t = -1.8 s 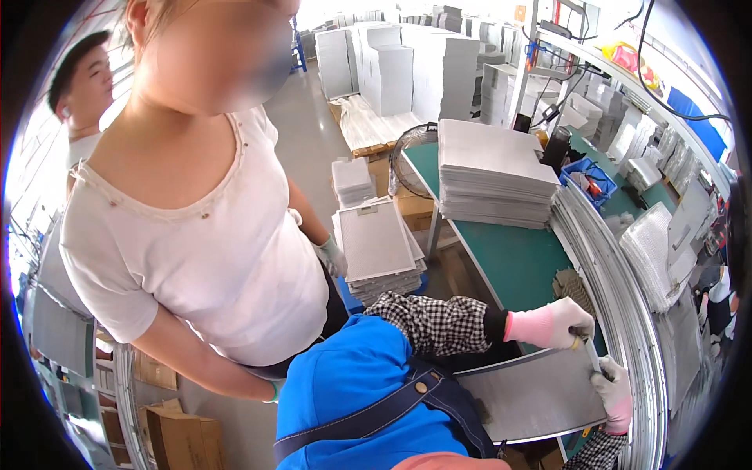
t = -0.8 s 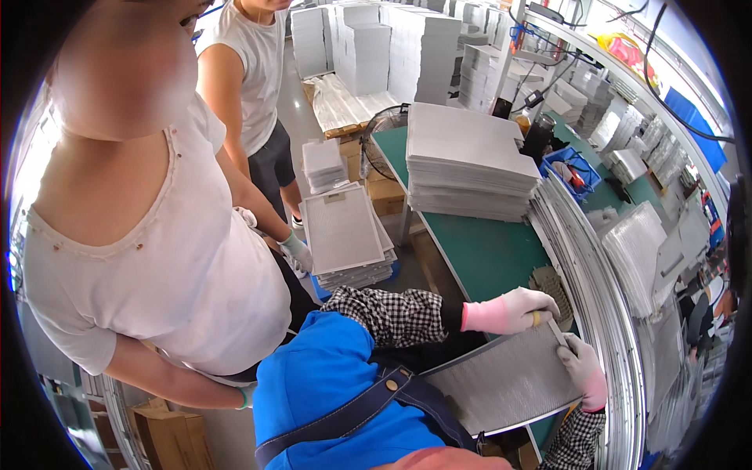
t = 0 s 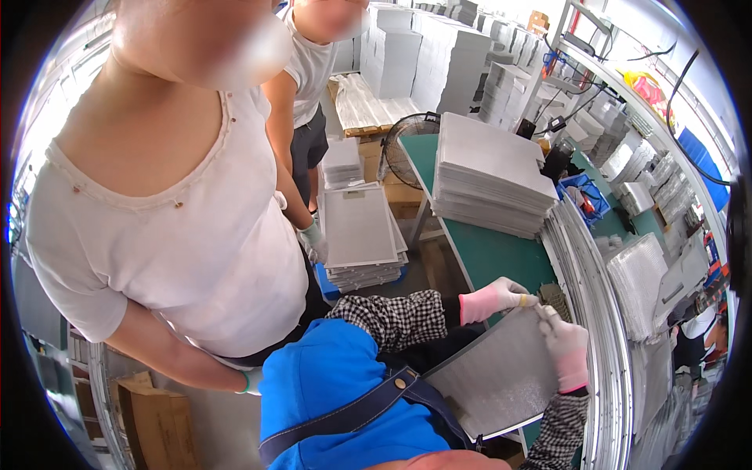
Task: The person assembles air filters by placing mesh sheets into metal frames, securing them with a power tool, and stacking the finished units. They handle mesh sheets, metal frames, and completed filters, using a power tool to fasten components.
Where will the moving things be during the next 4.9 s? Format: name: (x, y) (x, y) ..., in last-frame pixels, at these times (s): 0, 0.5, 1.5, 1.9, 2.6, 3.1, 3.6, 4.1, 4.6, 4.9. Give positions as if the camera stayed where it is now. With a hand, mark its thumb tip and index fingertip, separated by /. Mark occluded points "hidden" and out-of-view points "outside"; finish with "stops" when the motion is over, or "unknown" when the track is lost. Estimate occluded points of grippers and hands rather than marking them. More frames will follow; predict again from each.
framed mesh filter: (499, 374) (538, 351) (561, 292) (562, 292) (560, 291) (558, 288) (563, 282) (561, 286) (556, 281) (554, 280)
small mallet: hidden hidden (622, 373) (614, 371) (615, 380) (598, 377) (578, 415) stops
power screwdriver with grey feeder: (681, 276) (681, 276) (681, 276) (681, 276) (681, 276) (681, 276) (689, 291) (678, 308) (671, 300) (667, 332)
left hand: (534, 301)/(528, 304) (621, 307)/(616, 291) (585, 370)/(598, 348) (580, 371)/(594, 346) (579, 364)/(585, 346) (581, 362)/(587, 345) (594, 356)/(598, 340) (596, 355)/(605, 343) (591, 358)/(604, 345) (584, 359)/(592, 349)
right hand: (539, 327)/(546, 309) (607, 357)/(614, 337) (613, 372)/(623, 357) (606, 377)/(617, 361) (606, 383)/(617, 369) (589, 379)/(604, 366) (720, 274)/(725, 262) unknown

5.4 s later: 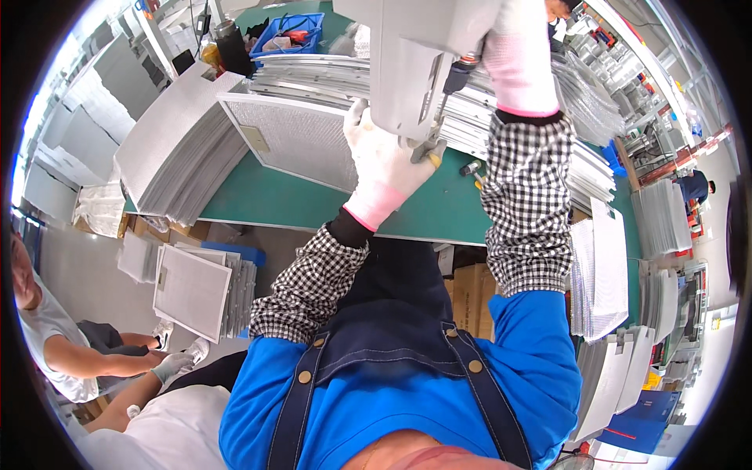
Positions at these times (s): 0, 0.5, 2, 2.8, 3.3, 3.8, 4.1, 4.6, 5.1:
framed mesh filter: (311, 141) (305, 225) (401, 223) (403, 227) (390, 244) (408, 217) (376, 231) (153, 246) (180, 297)
power screwdriver with grey feeder: (423, 47) (500, 122) (389, 82) (397, 88) (482, 159) (445, 63) outside stops
left hand: (431, 150)/(419, 122) (193, 204)/(205, 196) (390, 189)/(387, 175) (394, 192)/(408, 168) (395, 219)/(396, 211) (342, 197)/(315, 163) (304, 241)/(309, 240) (153, 293)/(161, 276) (175, 340)/(188, 342)
right hand: outside (599, 21)/outside outside outside (392, 30)/(391, 28) outside (536, 43)/(536, 33) (560, 107)/(572, 105) (589, 85)/(588, 82)

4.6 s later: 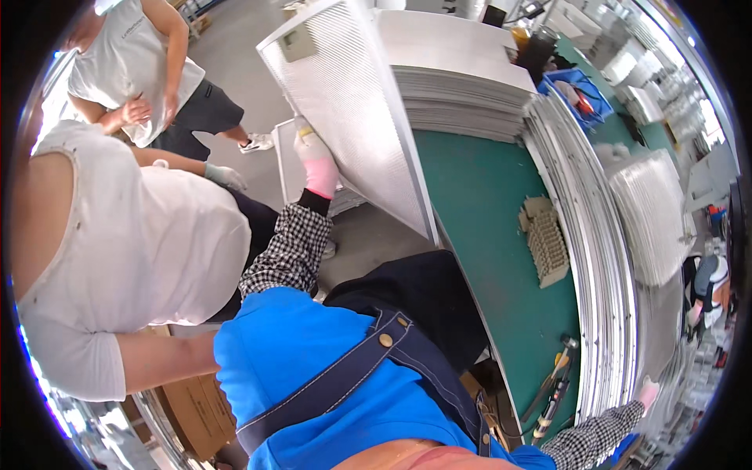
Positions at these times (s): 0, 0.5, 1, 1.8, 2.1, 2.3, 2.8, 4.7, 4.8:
framed mesh filter: (353, 106) (309, 145) (332, 160) stops
notched mesh sheet: (452, 45) (452, 45) (452, 45) outside outside outside (513, 255) (494, 309) (492, 306)
notched mesh sheet: hidden hidden hidden hidden hidden (645, 447) (574, 384) hidden hidden
left hand: (297, 121)/(317, 119) (263, 158)/(269, 170) (299, 93)/(282, 89) outside outside unknown
right hand: (649, 375)/(654, 383) (677, 388)/(678, 384) (659, 425)/(672, 417) unknown

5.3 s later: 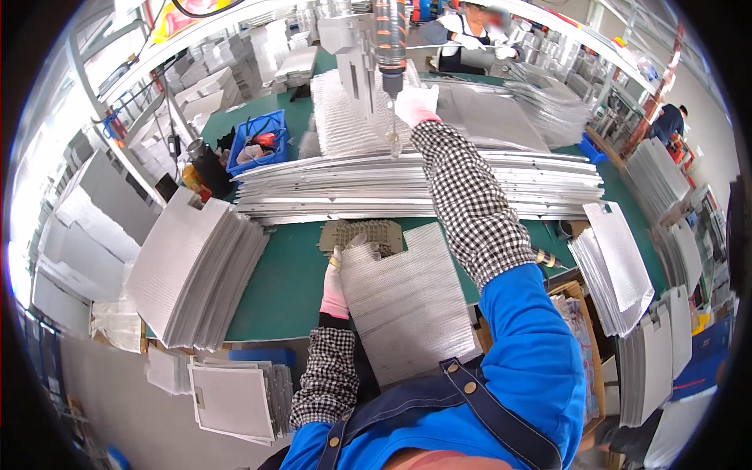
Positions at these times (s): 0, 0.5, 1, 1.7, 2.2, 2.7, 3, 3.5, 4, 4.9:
notched mesh sheet: (347, 117) (396, 120) (459, 114) (500, 182) (477, 159) (572, 163) (417, 306) (407, 313) stops
notched mesh sheet: (491, 117) (491, 117) (491, 117) (491, 117) (491, 117) (491, 117) (491, 117) (491, 117) (491, 117) (556, 136)
left hand: (335, 246)/(364, 237) (333, 245)/(359, 236) (334, 248)/(364, 239) (333, 246)/(361, 234) (333, 243)/(359, 233) (337, 239)/(366, 231) (324, 243)/(354, 233) (316, 246)/(362, 235) stops
right hand: (387, 107)/(401, 84) (387, 93)/(401, 74) (448, 70)/(440, 64) (525, 210)/(524, 195) (531, 104)/(527, 98) (609, 187)/(596, 167) (470, 295)/(466, 279) (460, 300)/(453, 285) (539, 152)/(537, 148) (568, 214)/(566, 197)

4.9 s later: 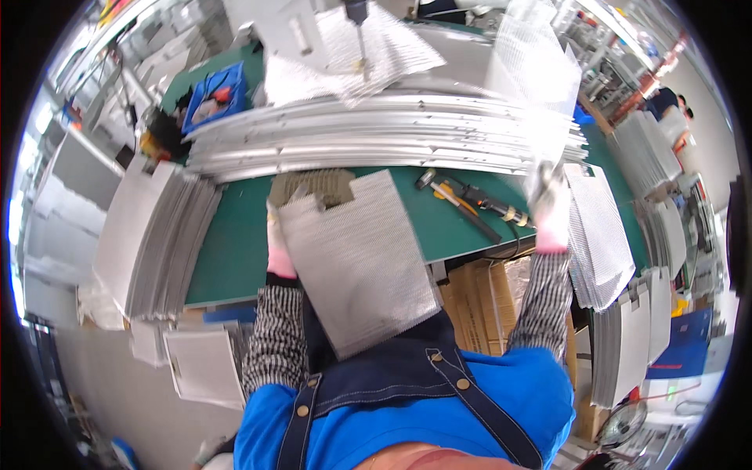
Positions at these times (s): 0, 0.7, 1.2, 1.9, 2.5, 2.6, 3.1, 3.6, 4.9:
notched mesh sheet: (535, 82) (366, 267) (354, 262) (348, 256) hidden hidden hidden hidden hidden
notched mesh sheet: (602, 229) (602, 229) (602, 229) (650, 187) (366, 259) (357, 270) (348, 271) (319, 262) (374, 310)
left hand: (269, 199)/(305, 187) (261, 198)/(309, 182) (257, 207)/(296, 191) (262, 198)/(297, 188) (264, 198)/(306, 183) (265, 196)/(309, 178) (245, 206)/(293, 181) (208, 215)/(242, 158) (305, 292)/(357, 241)
right hand: (547, 174)/(546, 155) (434, 288)/(424, 264) (472, 255)/(476, 236) (652, 221)/(655, 218) (435, 249)/(430, 228) (424, 249)/(415, 229) (425, 238)/(429, 208) (399, 273)/(396, 251) (416, 175)/(409, 167)

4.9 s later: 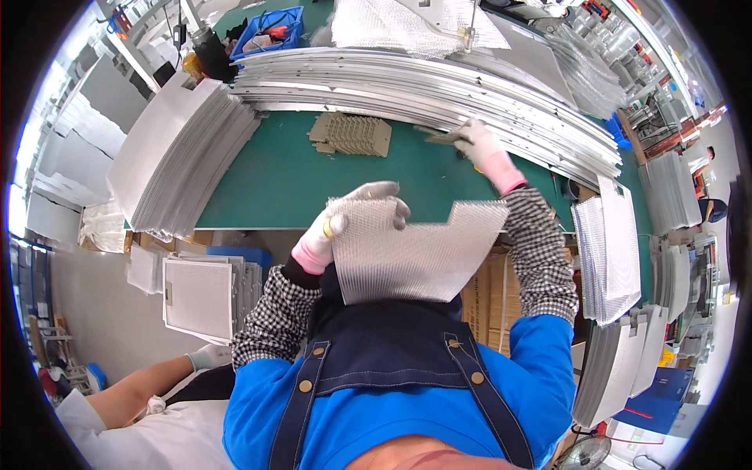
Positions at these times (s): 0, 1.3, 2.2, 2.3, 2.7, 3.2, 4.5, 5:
notched mesh sheet: (411, 253) (405, 249) (407, 241) (407, 240) (414, 239) (404, 229) (412, 251) (401, 258)
olive plastic handle plate: (444, 137) (411, 168) (409, 180) (414, 184) (401, 173) (398, 167) (433, 197) (432, 211)
long aluminium frame strip: hidden hidden hidden hidden hidden hidden (397, 140) (372, 191)
left hand: (339, 223)/(395, 188) (389, 193)/(370, 178) (392, 182)/(399, 161) (402, 203)/(410, 178) (374, 187)/(370, 165) (339, 129)/(354, 134) (362, 185)/(370, 179) (368, 205)/(364, 188)
right hand: (456, 144)/(450, 135) (438, 169)/(427, 162) (437, 188)/(435, 179) (436, 189)/(435, 179) (434, 174)/(423, 159) (481, 98)/(478, 85) (508, 181)/(508, 170) (410, 201)/(406, 188)

